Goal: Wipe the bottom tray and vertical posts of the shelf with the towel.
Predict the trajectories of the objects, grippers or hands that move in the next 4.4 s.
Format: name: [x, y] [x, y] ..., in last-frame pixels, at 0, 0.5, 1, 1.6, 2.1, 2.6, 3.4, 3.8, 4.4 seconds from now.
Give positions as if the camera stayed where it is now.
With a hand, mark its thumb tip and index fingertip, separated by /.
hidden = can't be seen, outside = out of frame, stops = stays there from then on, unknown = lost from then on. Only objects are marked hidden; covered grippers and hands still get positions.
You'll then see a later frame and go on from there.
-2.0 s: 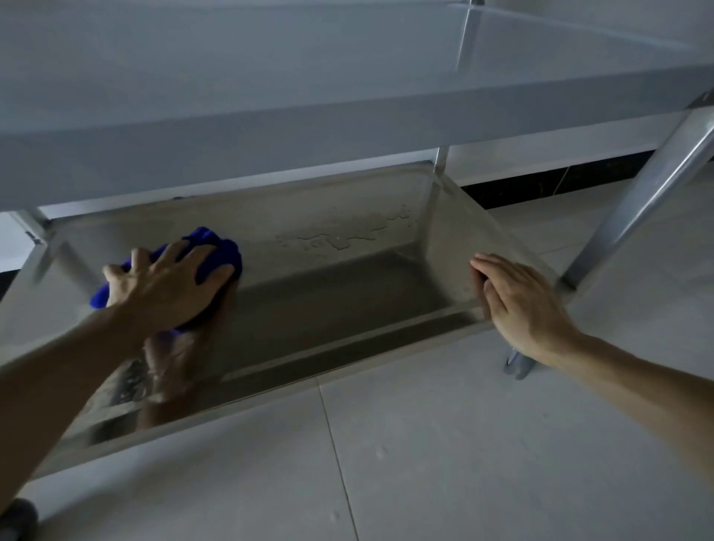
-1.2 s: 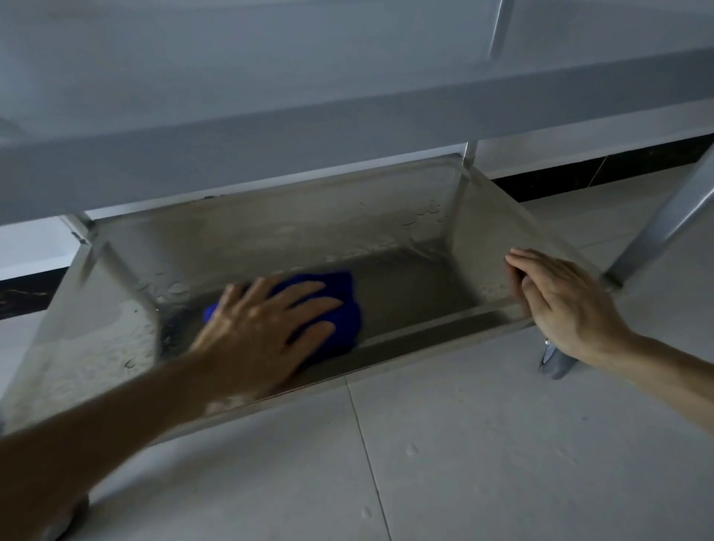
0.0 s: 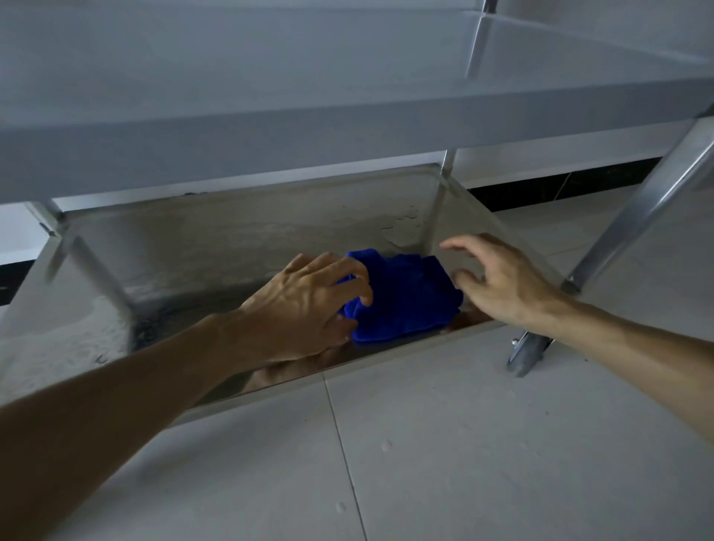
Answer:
blue towel: [396, 296] [380, 251] [389, 228] [405, 264] [394, 292] [374, 287] [443, 244] [353, 226] [431, 218]
left hand: [356, 322]/[366, 305] [351, 201]/[360, 201] [334, 181]/[327, 171] [323, 211]/[324, 222] [349, 271]/[346, 246] [231, 328]/[235, 295] [223, 286]/[225, 274] [284, 289]/[276, 260] [282, 284]/[266, 263]
right hand: [456, 271]/[440, 248] [400, 235]/[429, 207] [428, 190]/[429, 206] [459, 210]/[456, 207] [358, 272]/[364, 244] [320, 270]/[337, 238] [430, 228]/[428, 206] [295, 222]/[298, 207] [420, 210]/[430, 193]

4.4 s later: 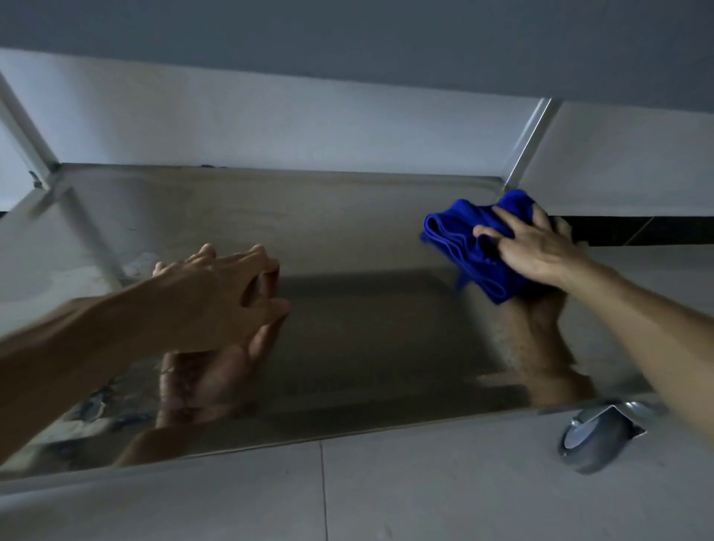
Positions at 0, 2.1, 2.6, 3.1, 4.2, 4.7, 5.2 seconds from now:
blue towel: [488, 243] [86, 465] [307, 396] [129, 421] outside [137, 389] [73, 307]
right hand: [477, 231]/[490, 212] [27, 515]/[15, 408] [319, 456]/[285, 377] [97, 481]/[93, 361] [389, 322]/[401, 288] [388, 321]/[397, 294] [392, 340]/[385, 299]

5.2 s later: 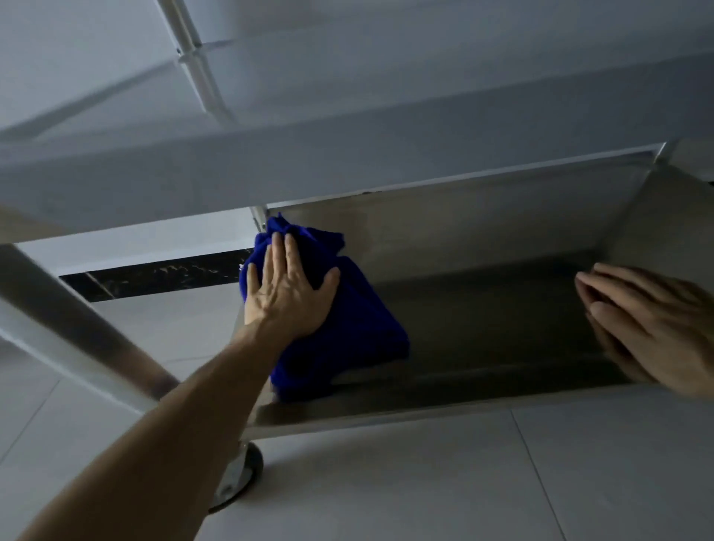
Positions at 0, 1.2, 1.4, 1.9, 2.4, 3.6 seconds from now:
blue towel: [321, 310] [325, 265] [346, 260] [535, 256] [360, 269] [275, 404]
left hand: [334, 269]/[287, 234] [338, 218]/[299, 206] [370, 210]/[332, 199] [605, 232]/[591, 204] [392, 222]/[368, 202] [279, 446]/[300, 355]
right hand: [595, 316]/[573, 282] [596, 305]/[584, 280] [597, 300]/[589, 286] [603, 312]/[597, 292] [606, 304]/[588, 284] [595, 305]/[584, 281]

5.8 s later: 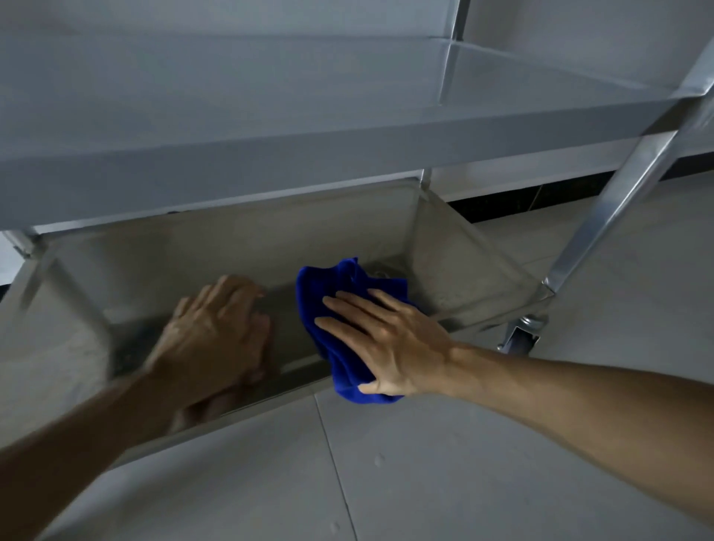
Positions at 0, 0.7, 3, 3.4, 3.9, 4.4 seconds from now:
blue towel: [351, 326] [491, 287] hidden outside outside outside
left hand: [259, 313]/[258, 292] [318, 309]/[313, 290] unknown
right hand: [356, 385]/[327, 317] [495, 335]/[471, 259] [43, 479]/[128, 356] [82, 485]/[150, 367] [60, 488]/[123, 353] [82, 486]/[143, 364]

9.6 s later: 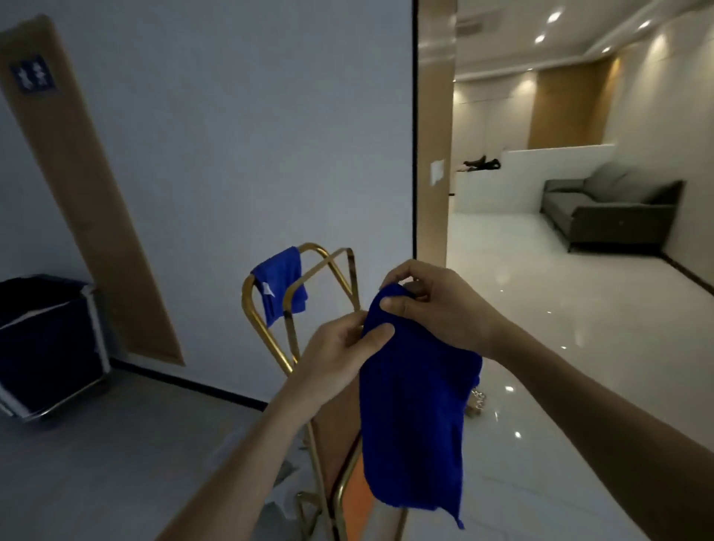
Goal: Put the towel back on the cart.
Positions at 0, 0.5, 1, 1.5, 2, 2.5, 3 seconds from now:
blue towel: [415, 402] [444, 315] [395, 260] [356, 245] [324, 258] [327, 280] [323, 277]
left hand: [389, 322]/[393, 332] [445, 258]/[447, 264] [379, 231]/[381, 240] [331, 221]/[330, 222] [300, 241]/[299, 240] [312, 261]/[303, 265] [314, 267]/[304, 264]
right hand: [383, 296]/[378, 286] [476, 308]/[465, 304] [424, 230]/[417, 232] [362, 206]/[354, 209] [316, 227]/[311, 227] [312, 254]/[308, 262] [326, 264]/[313, 260]

